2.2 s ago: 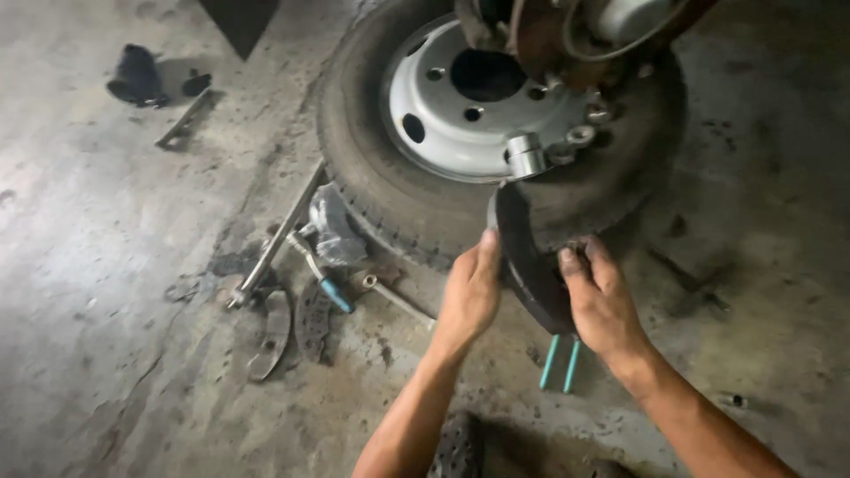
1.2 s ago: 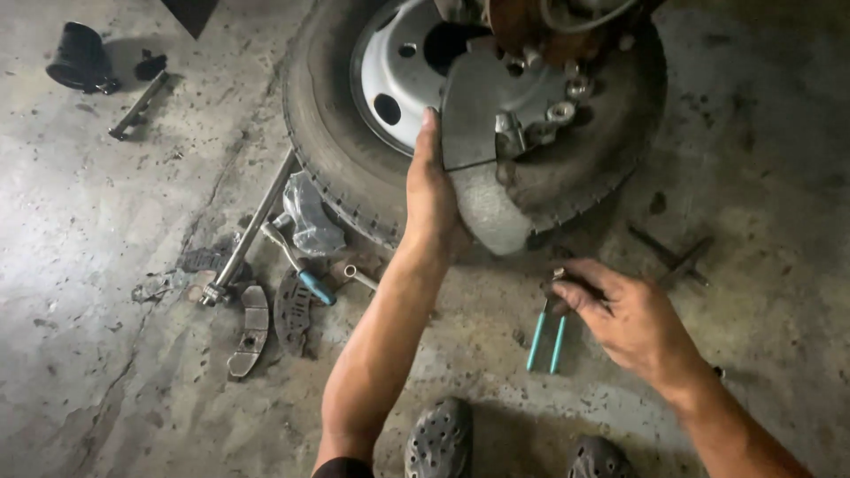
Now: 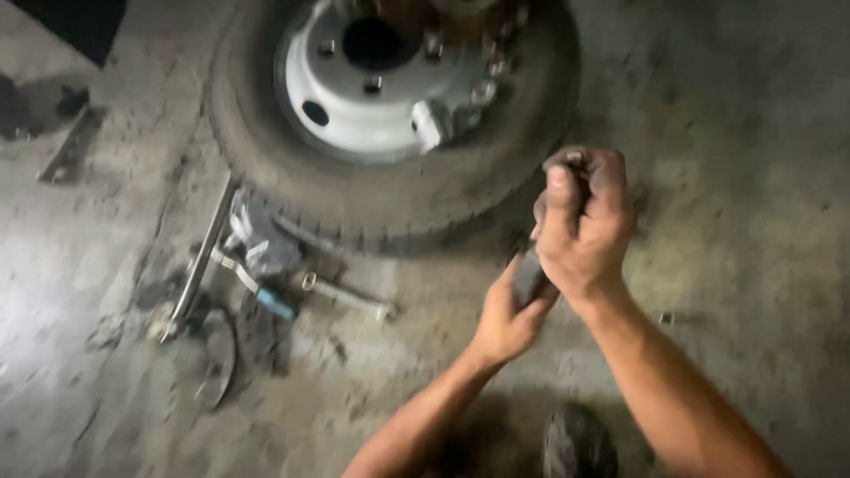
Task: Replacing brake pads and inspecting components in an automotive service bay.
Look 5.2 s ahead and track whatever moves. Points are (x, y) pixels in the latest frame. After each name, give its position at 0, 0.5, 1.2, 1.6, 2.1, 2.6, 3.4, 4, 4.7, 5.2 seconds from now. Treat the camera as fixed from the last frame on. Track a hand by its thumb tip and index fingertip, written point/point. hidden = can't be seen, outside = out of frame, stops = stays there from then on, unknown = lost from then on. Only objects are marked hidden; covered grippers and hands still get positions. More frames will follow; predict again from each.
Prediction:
new dark gray brake pad: (530, 272) (459, 315) (438, 338) (433, 345) (439, 349) (435, 347) (359, 165) (362, 171) stops
teal-handled groove-joint pliers: (490, 295) (490, 295) (490, 295) (490, 295) (490, 295) (490, 295) (490, 295) (490, 295) (521, 277) (552, 221)
small metal brake pad clip: (575, 159) (523, 229) (462, 312) (453, 329) (467, 341) (467, 345) (519, 239) hidden hidden hidden
left hand: (555, 289)/(545, 262) (431, 283)/(475, 284) (412, 374)/(440, 320) (394, 387)/(432, 318) (429, 408)/(436, 315) (425, 403)/(438, 318) (426, 179)/(386, 141) (472, 245)/(466, 222) (448, 183)/(444, 159) (456, 182)/(442, 160)
right hand: (557, 173)/(556, 176) (550, 237)/(524, 237) (486, 310)/(469, 345) (477, 332)/(469, 379) (490, 341)/(466, 378) (484, 342)/(452, 383) (515, 255)/(517, 250) (474, 273)/(478, 237) (507, 320)/(533, 278) (554, 271)/(546, 247)

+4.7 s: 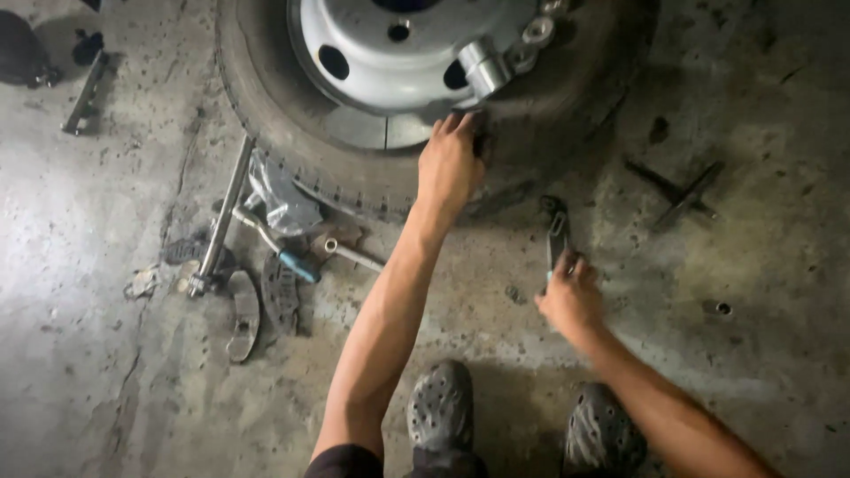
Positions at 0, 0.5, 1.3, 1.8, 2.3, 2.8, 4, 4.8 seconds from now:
teal-handled groove-joint pliers: (559, 252) (613, 207) (546, 197) (558, 176) (560, 174) (546, 184) (568, 243) (545, 285)
left hand: (483, 144)/(480, 115) (492, 142)/(477, 115) (495, 145)/(493, 133) (496, 145)/(499, 137) (491, 146)/(494, 139) (492, 145)/(497, 136) (517, 191)/(511, 184) (502, 170)/(487, 154)
right hand: (538, 293)/(570, 250) (601, 255)/(594, 226) (524, 218)/(535, 209) (524, 211)/(530, 216) (529, 203)/(544, 204) (528, 210)/(539, 211) (566, 237)/(588, 222) (548, 237)/(549, 225)

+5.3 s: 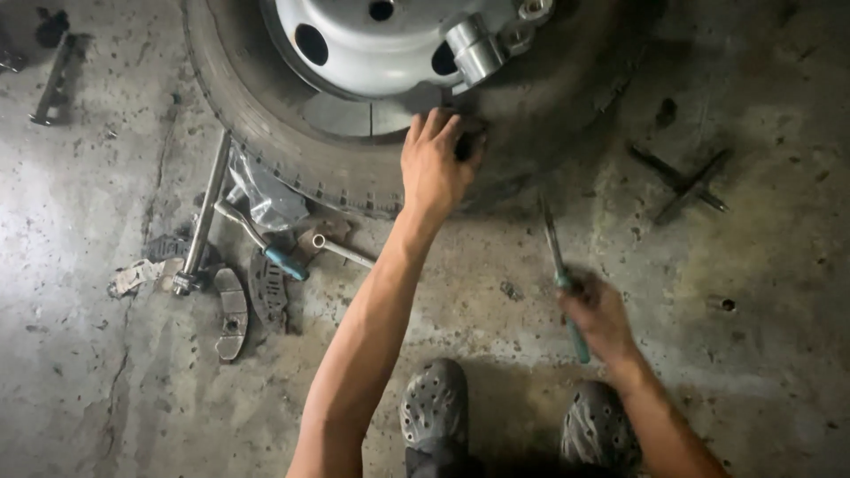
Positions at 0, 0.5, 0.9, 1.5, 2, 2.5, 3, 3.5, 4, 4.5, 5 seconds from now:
new dark gray brake pad: (371, 117) (371, 117) (371, 117) (371, 117) (371, 117) (371, 117) (371, 117) (371, 117) (391, 120) (424, 239) (625, 305)
teal-handled groove-joint pliers: (562, 272) (554, 197) (533, 180) (565, 162) (554, 173) (548, 166) (559, 233) (520, 304) stops
left hand: (479, 142)/(472, 128) (485, 155)/(473, 130) (481, 155)/(482, 132) (483, 147)/(477, 137) (479, 148)/(469, 127) (487, 149)/(482, 133) (479, 173)/(459, 148) (566, 263)/(565, 250) (421, 142)/(381, 95) (344, 202)/(446, 187) (576, 263)/(587, 291)
right hand: (556, 293)/(559, 280) (537, 239)/(532, 222) (522, 220)/(535, 208) (526, 212)/(532, 217) (530, 217)/(538, 223) (520, 220)/(533, 217) (557, 270)/(564, 271) (593, 270)/(583, 231) (769, 175)/(800, 78) (577, 265)/(572, 247) (766, 302)/(730, 258)

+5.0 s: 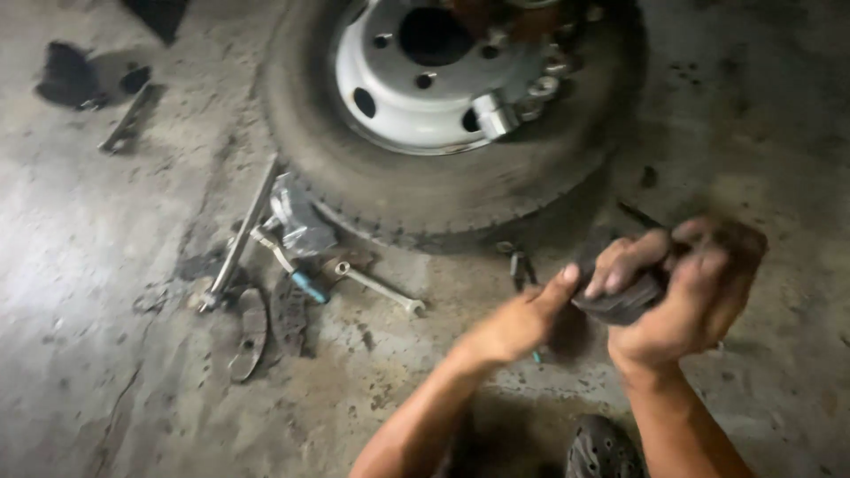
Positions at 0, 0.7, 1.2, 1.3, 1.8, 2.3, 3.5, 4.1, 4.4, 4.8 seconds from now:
new dark gray brake pad: (615, 285) (444, 203) (428, 239) (430, 243) (665, 288) (543, 297) (480, 287) (503, 276) (501, 273) (488, 267)
small metal brake pad clip: hidden (695, 216) (528, 286) (518, 296) hidden hidden (558, 368) (532, 381) (532, 392) (537, 404)
left hand: (575, 270)/(585, 305) (385, 219)/(476, 250) (371, 212)/(431, 215) (373, 218)/(433, 220) (554, 280)/(547, 324) (551, 271)/(570, 296) (453, 244)/(517, 254) (491, 256)/(503, 250) (494, 265)/(495, 246) (488, 274)/(481, 249)
right hand: (708, 256)/(685, 234) (704, 228)/(702, 222) (540, 295)/(546, 273) (527, 303)/(536, 284) (806, 232)/(803, 216) outside (585, 364)/(559, 366) (548, 391)/(545, 377) (547, 403)/(547, 379) (545, 403)/(554, 381)

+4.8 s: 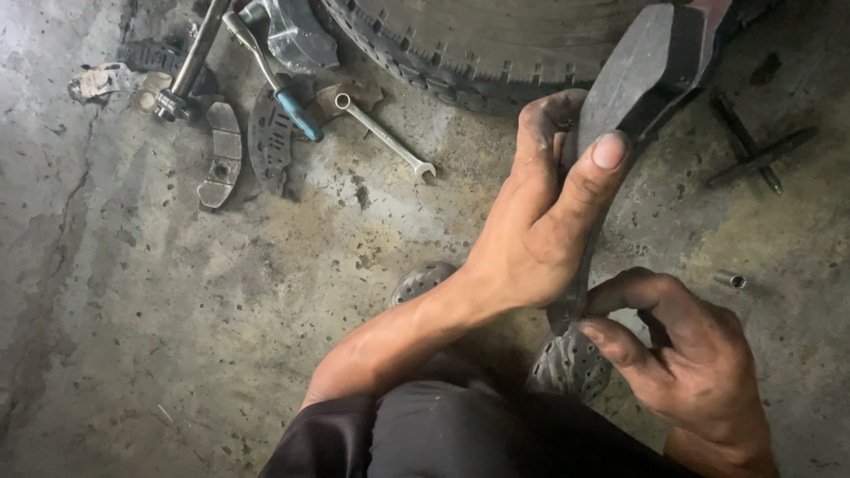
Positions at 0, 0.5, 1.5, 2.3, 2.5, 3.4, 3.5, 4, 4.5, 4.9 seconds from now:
new dark gray brake pad: (618, 133) (625, 88) hidden hidden hidden hidden hidden hidden hidden hidden
teal-handled groove-joint pliers: hidden hidden (562, 182) (529, 259) (521, 257) (518, 257) (511, 261) (522, 254) stops
small metal brake pad clip: (575, 323) (577, 266) hidden hidden hidden hidden hidden hidden hidden hidden
left hand: (609, 146)/(576, 106) (657, 65)/(594, 21) unknown
right hand: (588, 325)/(605, 303) (600, 266)/(606, 248) (526, 229)/(553, 219) (521, 267)/(528, 261) (512, 274)/(535, 251) (507, 282)/(532, 253) (507, 280)/(533, 256) (510, 275)/(534, 253) (504, 278)/(530, 253) (503, 273)/(526, 265)

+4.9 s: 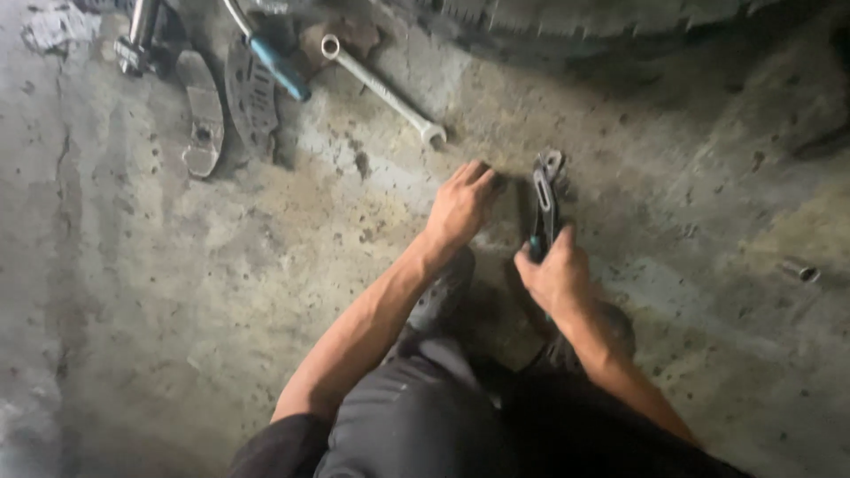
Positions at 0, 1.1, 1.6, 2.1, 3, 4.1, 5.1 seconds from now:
teal-handled groove-joint pliers: (545, 228) (767, 150) (740, 147) (707, 74) (729, 50) (790, 38) (575, 213)
left hand: (495, 195)/(495, 181) outside outside outside outside outside (535, 170)/(529, 159)
right hand: (522, 247)/(550, 236) (768, 221)/(716, 177) (702, 226)/(666, 187) (657, 167)/(677, 141) (665, 148)/(669, 142) (667, 144)/(661, 135) (562, 259)/(568, 272)

